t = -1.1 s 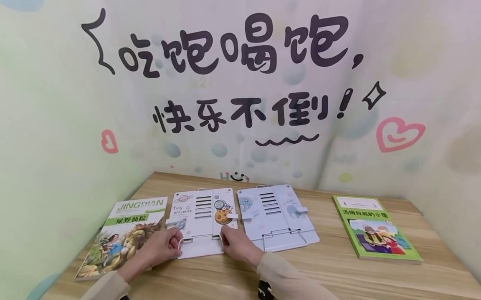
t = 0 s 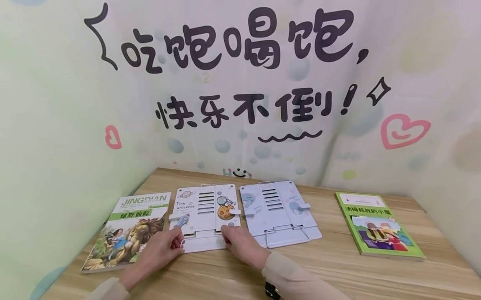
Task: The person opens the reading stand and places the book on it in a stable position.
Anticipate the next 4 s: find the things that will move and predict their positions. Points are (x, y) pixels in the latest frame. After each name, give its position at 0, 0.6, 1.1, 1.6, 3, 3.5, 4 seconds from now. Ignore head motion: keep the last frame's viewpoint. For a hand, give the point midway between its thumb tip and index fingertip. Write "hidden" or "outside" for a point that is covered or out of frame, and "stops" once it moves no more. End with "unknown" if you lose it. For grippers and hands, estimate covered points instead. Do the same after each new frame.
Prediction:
left hand: (183, 247) (175, 210) (174, 206) (174, 207) (166, 197) (208, 169) (217, 178)
right hand: (226, 242) (240, 204) (238, 203) (237, 205) (237, 197) (237, 202) (241, 201)

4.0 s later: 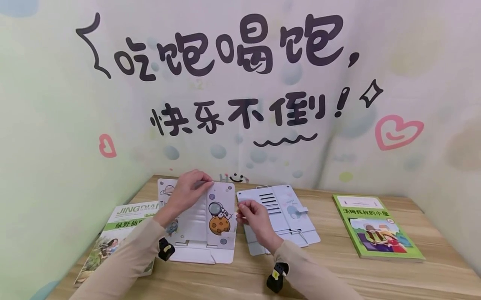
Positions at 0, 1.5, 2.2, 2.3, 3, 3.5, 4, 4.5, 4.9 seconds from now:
white reading stand with astronaut print: (197, 221) (190, 239) (189, 237) (189, 237) (188, 238) (192, 238) (194, 237) (195, 238) (193, 230)
left hand: (213, 184) (201, 211) (192, 201) (192, 203) (195, 205) (205, 205) (209, 206) (211, 205) (195, 178)
right hand: (238, 206) (236, 203) (237, 208) (232, 210) (212, 241) (214, 243) (215, 243) (213, 242) (196, 258)

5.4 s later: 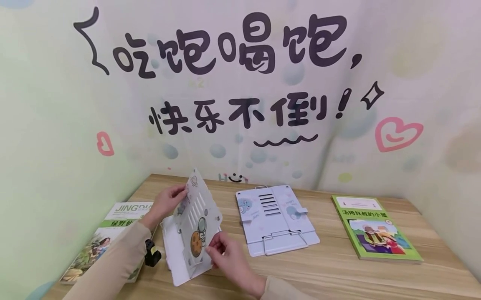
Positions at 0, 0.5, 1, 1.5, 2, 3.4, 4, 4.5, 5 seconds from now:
white reading stand with astronaut print: (195, 227) (196, 210) (195, 209) (196, 209) (195, 209) (198, 218) stops
JINGDIAN book with lion cover: (110, 238) (110, 238) (110, 238) (110, 238) (110, 238) hidden (113, 253) (99, 247) (149, 196)
left hand: (186, 188) (166, 194) (161, 199) (161, 200) (160, 203) unknown
right hand: (206, 248) (228, 211) (230, 204) (231, 203) (231, 200) (153, 253) (147, 261) (142, 252) (186, 205)

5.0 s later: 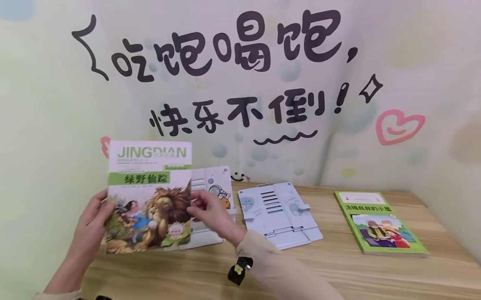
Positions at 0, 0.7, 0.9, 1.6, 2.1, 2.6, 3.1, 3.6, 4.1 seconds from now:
JINGDIAN book with lion cover: (149, 197) (191, 174) (193, 176) (194, 197) stops
left hand: (114, 195) (161, 180) (163, 183) (168, 203) (166, 206) (218, 205) (261, 236) (268, 244) (268, 244)
right hand: (187, 205) (223, 180) (223, 183) (224, 200) (226, 201) (277, 197) (305, 230) (306, 235) (307, 236)

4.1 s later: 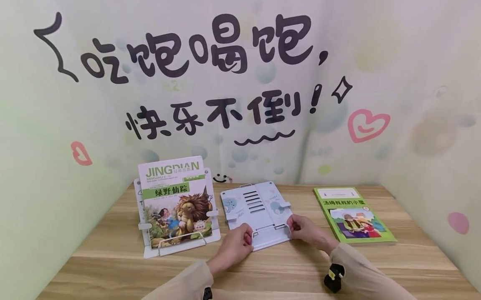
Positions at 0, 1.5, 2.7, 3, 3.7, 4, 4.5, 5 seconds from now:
pale blue reading stand: (257, 215) (258, 214) (267, 209) (268, 213) (272, 220) (270, 222) (270, 228) (271, 237)
left hand: (250, 243) (226, 204) (233, 196) (232, 197) (266, 181) (288, 186) (287, 193) (291, 207)
right hand: (288, 232) (284, 200) (296, 195) (302, 204) (306, 222) (306, 229) (316, 216) (307, 213)

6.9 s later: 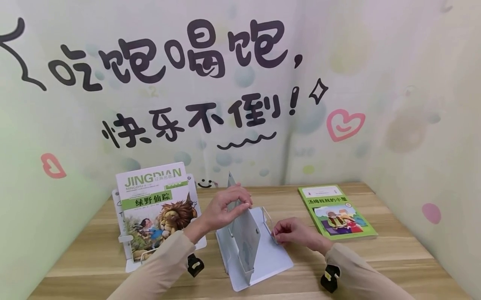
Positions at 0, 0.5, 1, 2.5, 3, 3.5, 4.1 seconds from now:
pale blue reading stand: (247, 238) (247, 238) (249, 238) (253, 239) (252, 238) (250, 235) (252, 229)
left hand: (248, 206) (253, 207) (259, 207) (270, 210) (269, 203) (239, 187) (234, 192)
right hand: (273, 237) (270, 244) (270, 245) (268, 248) (269, 247) (262, 264) (276, 249)

